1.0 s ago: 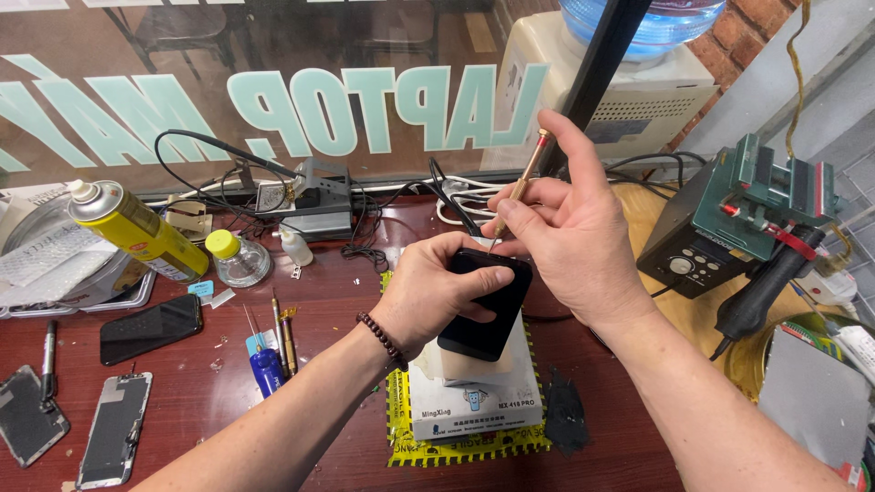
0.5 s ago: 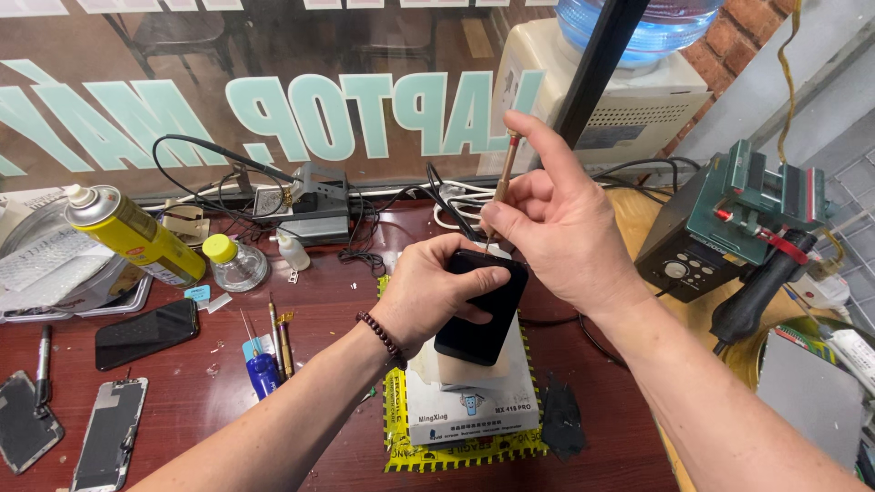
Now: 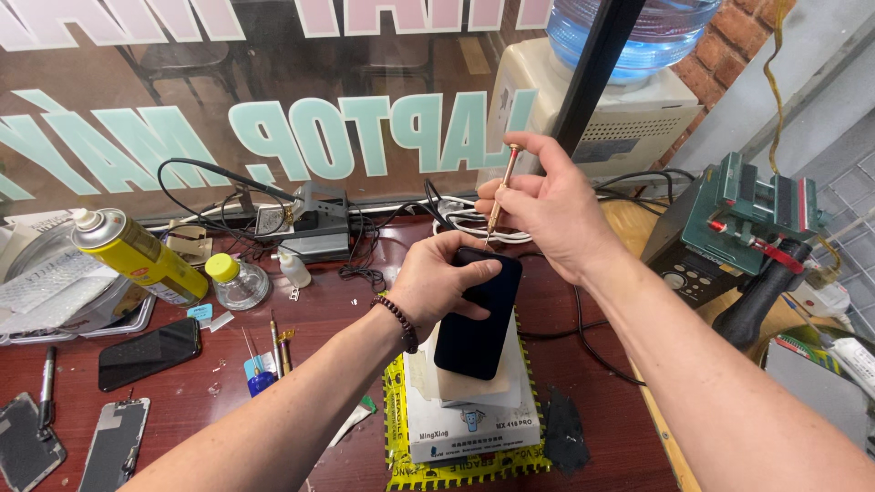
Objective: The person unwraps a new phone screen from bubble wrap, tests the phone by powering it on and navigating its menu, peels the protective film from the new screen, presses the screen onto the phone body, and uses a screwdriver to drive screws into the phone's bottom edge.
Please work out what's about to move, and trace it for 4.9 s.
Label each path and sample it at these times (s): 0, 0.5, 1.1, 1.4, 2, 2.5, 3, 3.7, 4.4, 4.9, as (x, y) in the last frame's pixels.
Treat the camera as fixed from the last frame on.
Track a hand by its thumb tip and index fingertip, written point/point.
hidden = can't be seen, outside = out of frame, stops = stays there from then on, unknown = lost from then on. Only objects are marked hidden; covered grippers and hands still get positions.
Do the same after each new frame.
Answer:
black smartphone: (479, 314) (474, 313) (475, 314) (474, 314) (473, 313) (473, 314) (474, 313) (474, 314) (462, 301) (484, 312)
gold precision screwdriver with red cap: (500, 193) (495, 191) (489, 193) (492, 194) (491, 193) (490, 188) (494, 193) (500, 194) (503, 230) (477, 220)
left hand: (495, 267)/(492, 259) (491, 261)/(485, 253) (494, 262)/(489, 257) (494, 262)/(490, 257) (490, 260)/(485, 253) (491, 262)/(486, 254) (491, 261)/(487, 253) (483, 256)/(491, 251) (445, 234)/(442, 239) (439, 245)/(430, 258)
right hand: (493, 192)/(502, 142) (485, 193)/(496, 144) (481, 192)/(485, 146) (484, 187)/(490, 145) (482, 191)/(491, 146) (479, 194)/(487, 146) (482, 177)/(493, 145) (501, 178)/(508, 143) (464, 243)/(471, 212) (445, 248)/(435, 215)

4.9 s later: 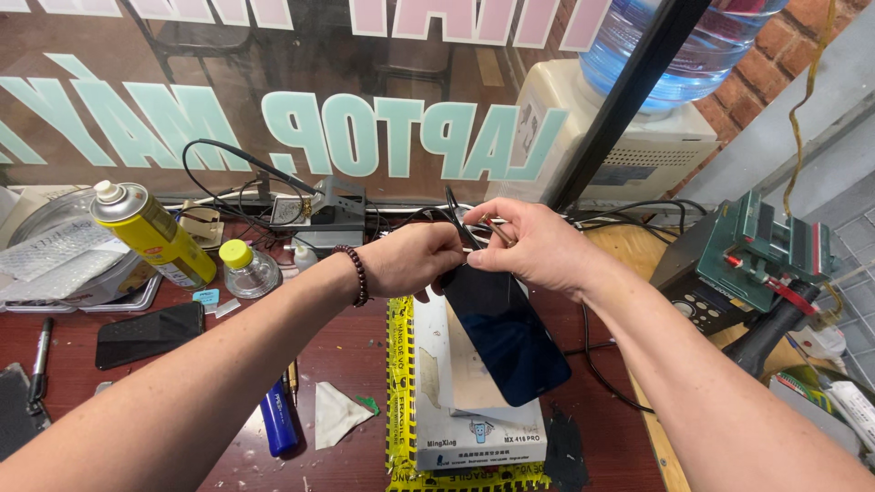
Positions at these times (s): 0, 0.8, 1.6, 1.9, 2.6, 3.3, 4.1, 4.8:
black smartphone: (502, 328) (508, 353) (488, 320) (495, 318) (495, 331) stops
gold precision screwdriver with red cap: (503, 236) (540, 276) (545, 260) (578, 269) (552, 226) (544, 220) (534, 212) (543, 216)
left hand: (463, 257)/(451, 269) (432, 293)/(433, 290) (499, 255)/(497, 280) (502, 261)/(510, 274) (513, 291)/(514, 286) stops
right hand: (470, 261)/(461, 227) (514, 284)/(510, 265) (511, 257)/(514, 248) (566, 234)/(552, 236) (552, 218)/(578, 173) (536, 220)/(563, 165) (523, 216)/(542, 151) (534, 217)/(559, 157)

